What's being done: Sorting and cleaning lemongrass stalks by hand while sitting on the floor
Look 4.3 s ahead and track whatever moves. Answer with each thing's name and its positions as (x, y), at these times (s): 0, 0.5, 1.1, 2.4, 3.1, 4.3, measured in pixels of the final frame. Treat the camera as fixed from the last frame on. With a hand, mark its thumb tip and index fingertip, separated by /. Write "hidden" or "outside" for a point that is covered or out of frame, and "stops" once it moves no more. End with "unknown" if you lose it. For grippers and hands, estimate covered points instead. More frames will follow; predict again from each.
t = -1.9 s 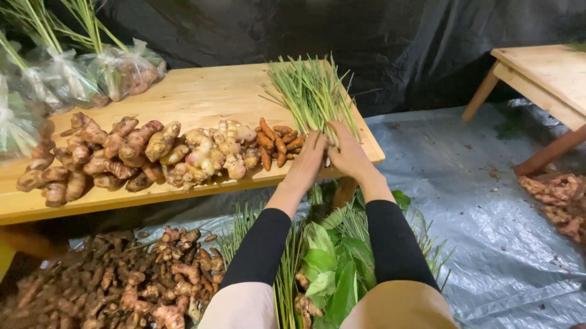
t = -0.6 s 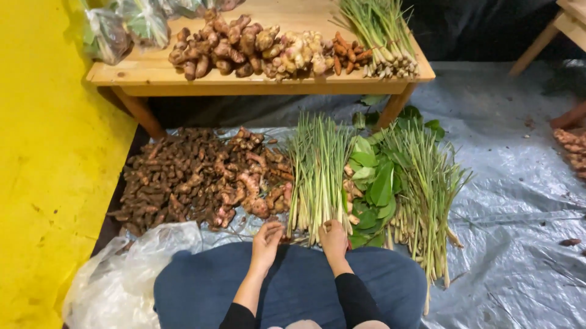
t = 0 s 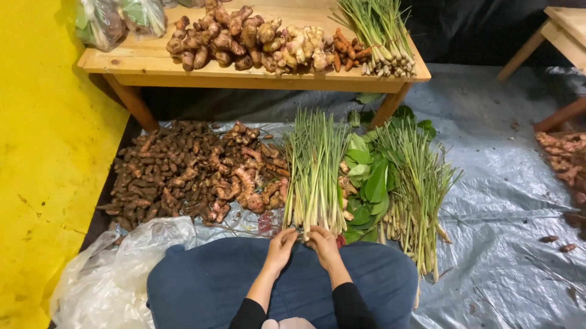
small bunch of lemongrass stalks: hidden (273, 178) (267, 181) (253, 186) (258, 187) (218, 254)
left hand: (295, 236)/(296, 230) (282, 236)/(286, 232) (281, 237)/(283, 227) (273, 227)/(278, 228) (272, 230)/(276, 220) (295, 253)/(292, 252)
right hand: (311, 234)/(307, 228) (313, 230)/(321, 225) (318, 227)/(314, 218) (305, 242)/(308, 235) (285, 243)/(286, 234) (300, 221)/(294, 222)

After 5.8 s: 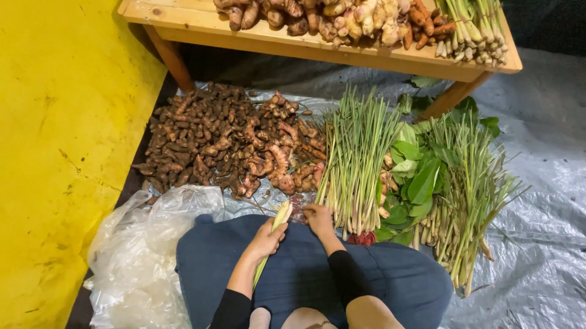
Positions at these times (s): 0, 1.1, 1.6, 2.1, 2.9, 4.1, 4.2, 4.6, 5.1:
small bunch of lemongrass stalks: (268, 245) (271, 246) (287, 245) (281, 267) (280, 243) (253, 208) (258, 197) (313, 163) (321, 174)
left hand: (285, 223)/(285, 224) (286, 226)/(287, 225) (309, 222)/(311, 225) (320, 236)/(324, 234) (316, 220)/(308, 210) (318, 223)/(320, 225) (321, 221)/(321, 223) (347, 235)/(324, 203) (324, 213)/(330, 210)
right hand: (304, 212)/(302, 209) (298, 213)/(299, 211) (348, 206)/(350, 202) (338, 221)/(345, 213) (310, 247)/(316, 263) (327, 224)/(325, 221) (329, 228)/(326, 226) (339, 230)/(339, 223) (329, 238)/(326, 229)

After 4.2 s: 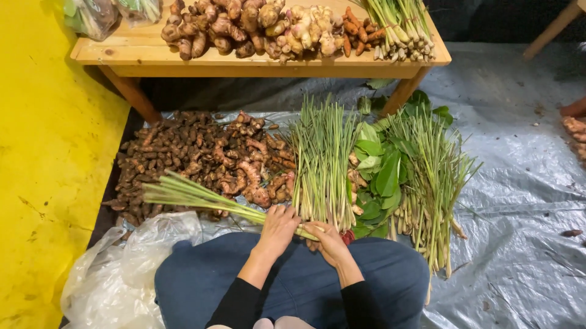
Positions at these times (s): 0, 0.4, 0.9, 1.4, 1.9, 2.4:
small bunch of lemongrass stalks: (233, 207) (280, 167) (289, 176) (328, 168) (342, 163) (342, 160)
left hand: (297, 221)/(297, 223) (321, 230)/(296, 203) (298, 213)/(304, 209) (297, 210)/(300, 206) (297, 214)/(291, 207) (294, 210)/(291, 207)
right hand: (305, 227)/(303, 225) (316, 226)/(315, 221) (306, 236)/(303, 228) (332, 212)/(332, 206) (339, 210)/(349, 195) (332, 212)/(337, 203)

